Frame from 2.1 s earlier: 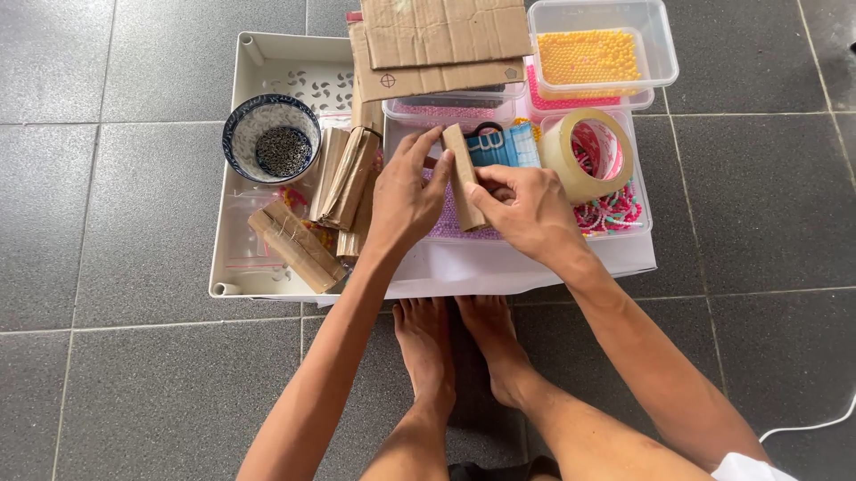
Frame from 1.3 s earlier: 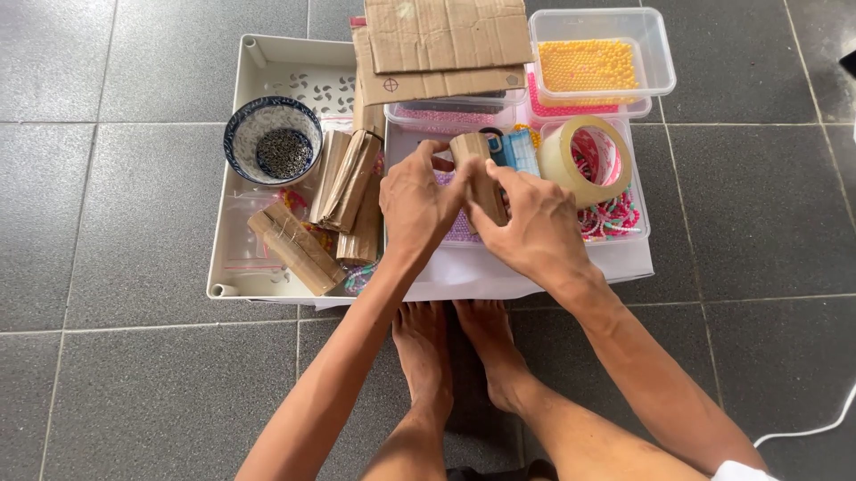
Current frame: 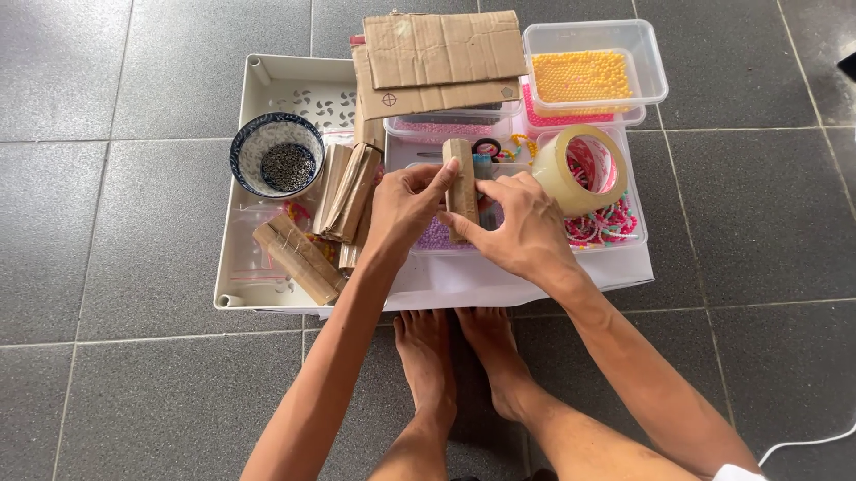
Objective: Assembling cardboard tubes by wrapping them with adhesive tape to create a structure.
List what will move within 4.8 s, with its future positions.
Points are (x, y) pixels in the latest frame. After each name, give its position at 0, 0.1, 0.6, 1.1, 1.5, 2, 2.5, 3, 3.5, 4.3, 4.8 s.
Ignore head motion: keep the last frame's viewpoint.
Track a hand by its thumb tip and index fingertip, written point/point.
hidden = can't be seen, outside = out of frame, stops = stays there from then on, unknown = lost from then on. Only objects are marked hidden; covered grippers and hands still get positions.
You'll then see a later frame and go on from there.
rolled brown cardboard piece with blue printed inside: (461, 188) (460, 188) (453, 180) (458, 176) (457, 179) (458, 178) (456, 180) (450, 180) (449, 179) (454, 173) (416, 141)
left hand: (456, 165)/(456, 172) (452, 161)/(454, 169) (461, 162)/(455, 170) (470, 175)/(447, 166) (467, 181)/(447, 170) (473, 185)/(446, 176) (469, 187)/(444, 177) (465, 190)/(442, 186) (461, 184)/(437, 179) (465, 179)/(441, 165) (433, 152)/(402, 142)
right hand: (449, 218)/(475, 198) (451, 211)/(474, 205) (457, 205)/(462, 181) (468, 195)/(480, 165) (473, 197)/(479, 178) (446, 225)/(480, 181) (448, 226)/(480, 186) (443, 232)/(474, 185) (440, 228)/(475, 183) (441, 226)/(477, 184) (411, 209)/(447, 155)

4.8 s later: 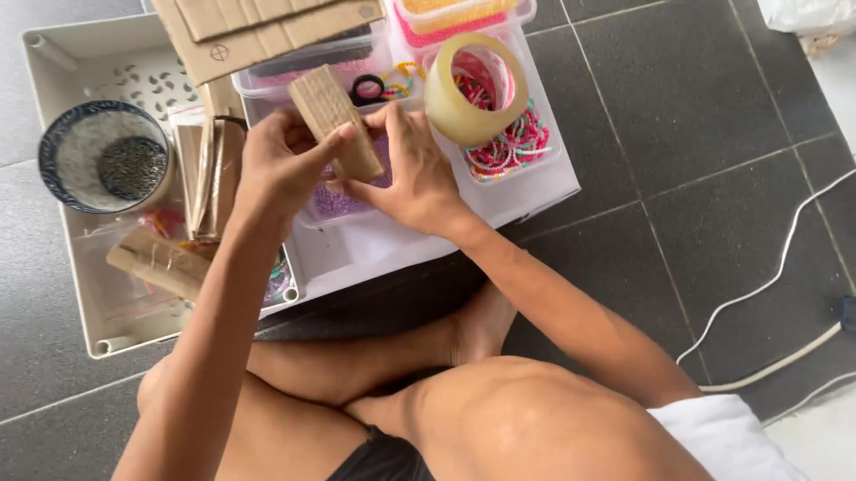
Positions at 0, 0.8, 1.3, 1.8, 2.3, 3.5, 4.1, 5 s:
rolled brown cardboard piece with blue printed inside: (336, 124) (391, 157) (396, 154) (389, 164) (391, 169) (398, 177) (404, 177) (400, 168)
left hand: (353, 133)/(325, 128) (401, 163)/(374, 160) (409, 159)/(379, 155) (392, 176)/(356, 142) (393, 193)/(354, 153) (400, 207)/(369, 165) (403, 200)/(374, 161) (397, 198)/(363, 156)
right hand: (342, 194)/(371, 135) (395, 217)/(423, 158) (400, 201)/(423, 161) (392, 200)/(406, 170) (394, 208)/(405, 179) (397, 214)/(407, 177) (401, 211)/(414, 180) (401, 204)/(416, 167)

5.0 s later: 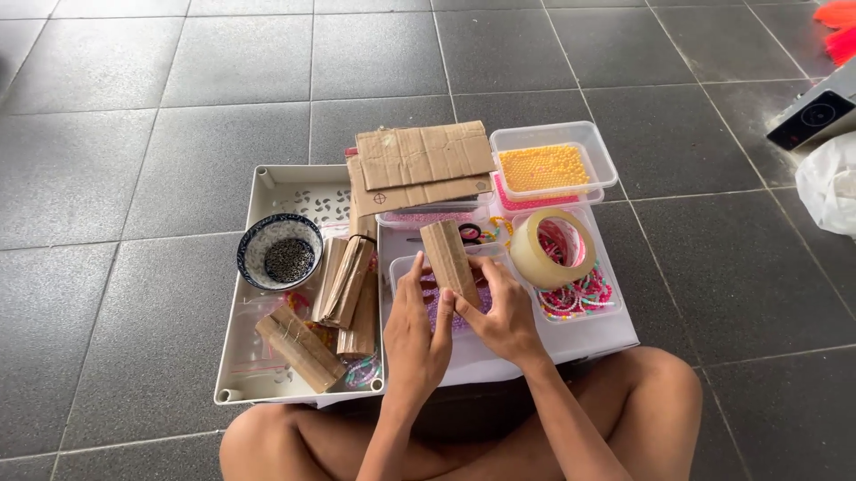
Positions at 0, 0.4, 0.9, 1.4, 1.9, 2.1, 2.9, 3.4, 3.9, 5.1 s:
left hand: (449, 294)/(421, 254) (445, 285)/(403, 247) (448, 286)/(409, 247) (443, 285)/(404, 245) (440, 286)/(402, 255) (433, 285)/(404, 259) (443, 285)/(414, 266) (435, 280)/(417, 267) (430, 279)/(412, 266) (448, 289)/(398, 259)
right hand: (450, 298)/(462, 264) (449, 290)/(458, 273) (451, 289)/(457, 272) (449, 288)/(450, 273) (449, 289)/(447, 268) (448, 288)/(450, 267) (448, 286)/(452, 261) (452, 284)/(466, 231) (444, 281)/(467, 242) (451, 306)/(467, 245)

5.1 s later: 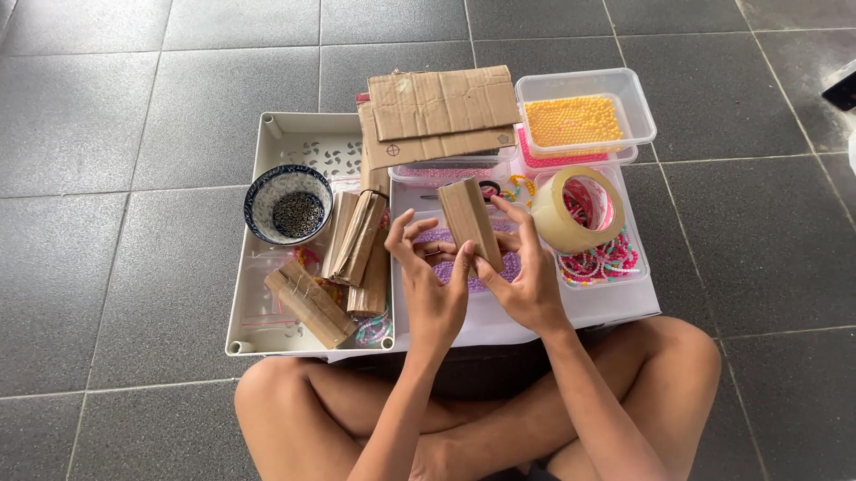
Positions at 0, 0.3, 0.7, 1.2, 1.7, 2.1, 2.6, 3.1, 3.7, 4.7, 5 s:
rolled brown cardboard piece with blue printed inside: (469, 226) (482, 218) (481, 214) (476, 214) (475, 212) (482, 211) (470, 217) (474, 213) (470, 217) stops
left hand: (470, 244)/(418, 211) (472, 243)/(460, 211) (476, 246)/(460, 207) (468, 250)/(458, 208) (469, 244)/(450, 202) (483, 243)/(462, 209) (455, 228)/(441, 200) (458, 214)/(463, 207) (445, 213)/(446, 215) (450, 216)/(437, 196) (448, 218)/(449, 215)
right hand: (471, 261)/(491, 198) (485, 248)/(500, 201) (489, 241)/(497, 200) (494, 239)/(489, 207) (490, 239)/(485, 205) (492, 238)/(482, 211) (480, 240)/(473, 216) (481, 232)/(476, 215) (480, 240)/(476, 208) stops

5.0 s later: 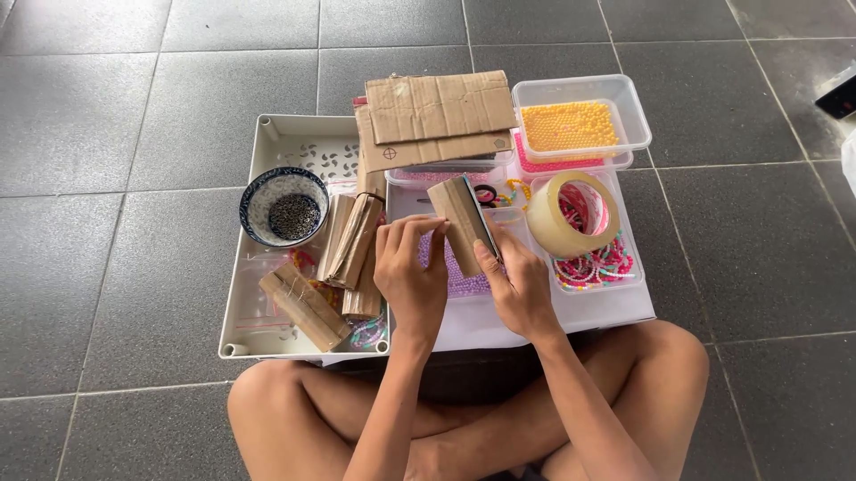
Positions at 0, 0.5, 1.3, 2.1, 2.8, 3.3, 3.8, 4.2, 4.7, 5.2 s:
left hand: (445, 224)/(445, 221) (445, 231)/(443, 234) (483, 249)/(463, 203) (466, 236)/(404, 196) (504, 246)/(471, 212) (488, 230)/(465, 215) (492, 239)/(444, 195) (477, 240)/(413, 190) (489, 242)/(454, 203) (471, 238)/(437, 206)
right hand: (479, 247)/(473, 216) (481, 243)/(477, 220) (488, 243)/(475, 205) (462, 260)/(470, 204) (468, 250)/(468, 213) (467, 255)/(472, 219) (469, 247)/(473, 209) (467, 247)/(482, 200) (468, 243)/(490, 219) (466, 251)/(486, 222)

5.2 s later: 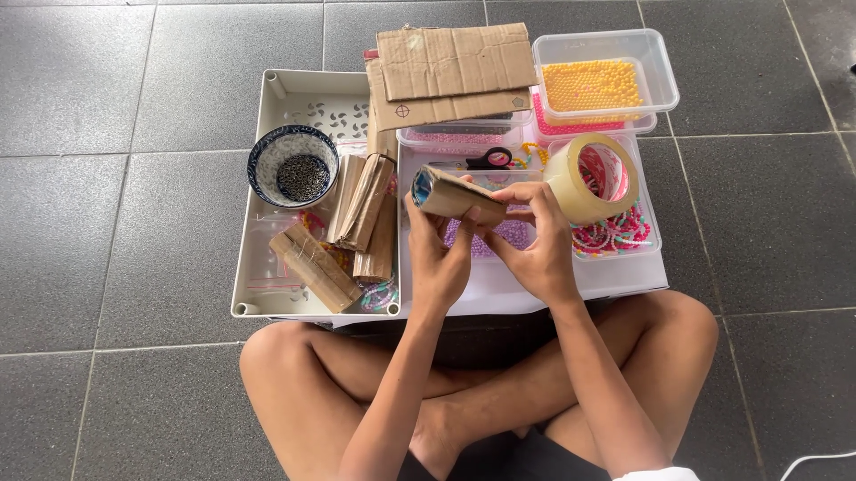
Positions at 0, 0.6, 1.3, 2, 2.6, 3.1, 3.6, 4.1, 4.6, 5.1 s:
left hand: (479, 213)/(444, 178) (461, 208)/(419, 180) (458, 206)/(414, 173) (469, 206)/(413, 174) stops
right hand: (473, 226)/(494, 197) (470, 243)/(488, 221) (482, 225)/(490, 222) (481, 224)/(474, 204) (479, 225)/(479, 216) (478, 233)/(479, 225) (478, 228)/(476, 223) (480, 229)/(477, 229) (486, 222)/(484, 221) (498, 209)/(497, 199)

